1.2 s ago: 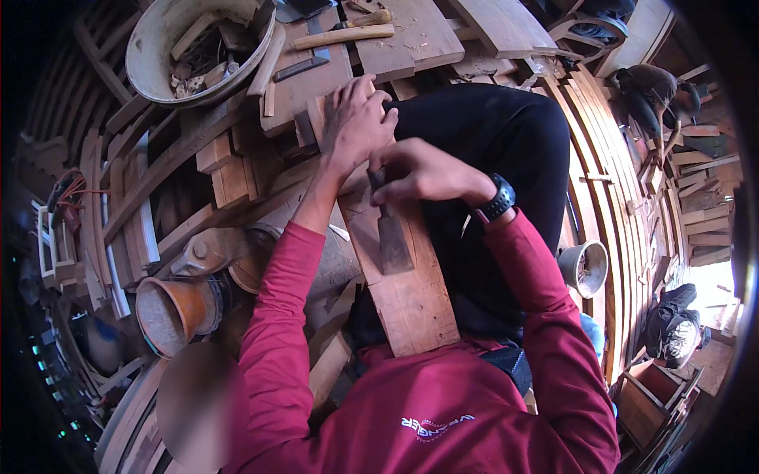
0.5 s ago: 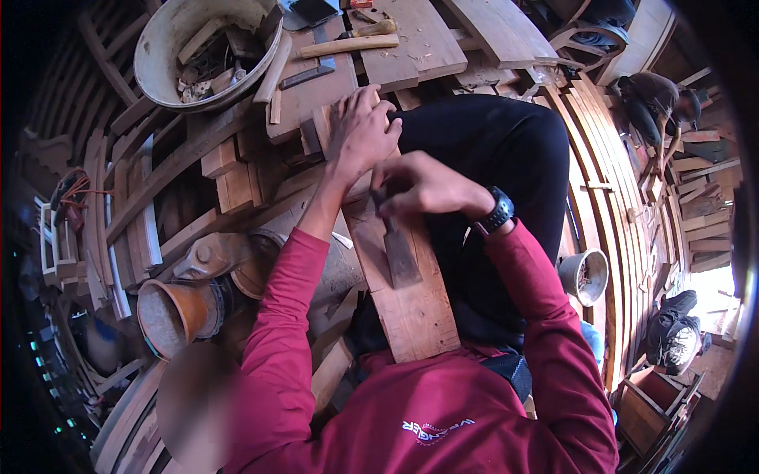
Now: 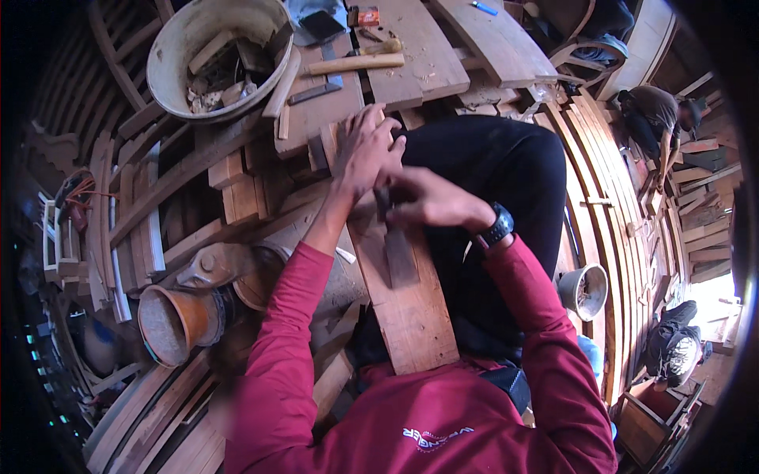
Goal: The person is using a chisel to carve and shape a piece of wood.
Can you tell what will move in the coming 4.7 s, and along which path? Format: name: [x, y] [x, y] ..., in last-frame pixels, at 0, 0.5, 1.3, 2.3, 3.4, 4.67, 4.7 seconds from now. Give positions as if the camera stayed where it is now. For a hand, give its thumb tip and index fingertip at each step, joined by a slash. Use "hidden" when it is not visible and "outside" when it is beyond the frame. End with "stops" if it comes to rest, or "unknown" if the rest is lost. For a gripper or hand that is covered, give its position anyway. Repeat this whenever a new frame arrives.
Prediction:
wide-bladed chisel with dark handle: [394, 237] [398, 245] [379, 237] [387, 236] [404, 265] [408, 270] [408, 278]
left hand: [400, 138]/[396, 125] [383, 187]/[382, 171] [376, 206]/[367, 193] [394, 201]/[381, 202] [419, 238]/[408, 227] [415, 231]/[403, 228] [417, 236]/[406, 234]
right hand: [388, 215]/[382, 196] [397, 221]/[384, 190] [402, 174]/[399, 157] [409, 210]/[411, 190] stops

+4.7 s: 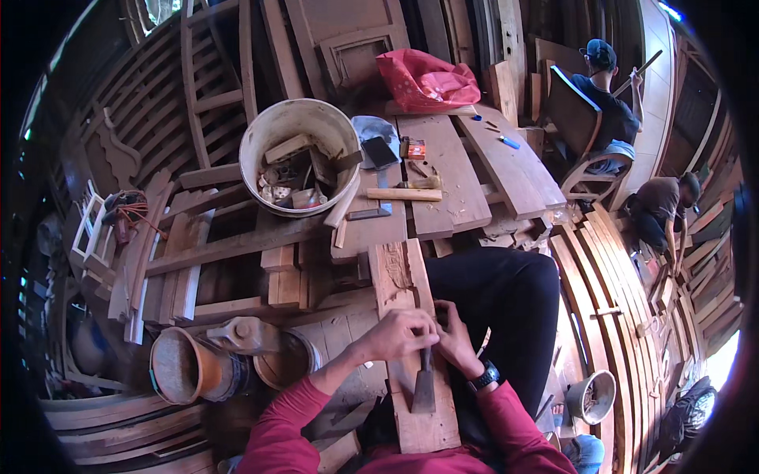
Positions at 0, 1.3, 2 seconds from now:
wide-bladed chisel with dark handle: [425, 371] [420, 350] [421, 366]
left hand: [436, 337]/[427, 336] [433, 336]/[424, 314] [436, 355]/[429, 341]

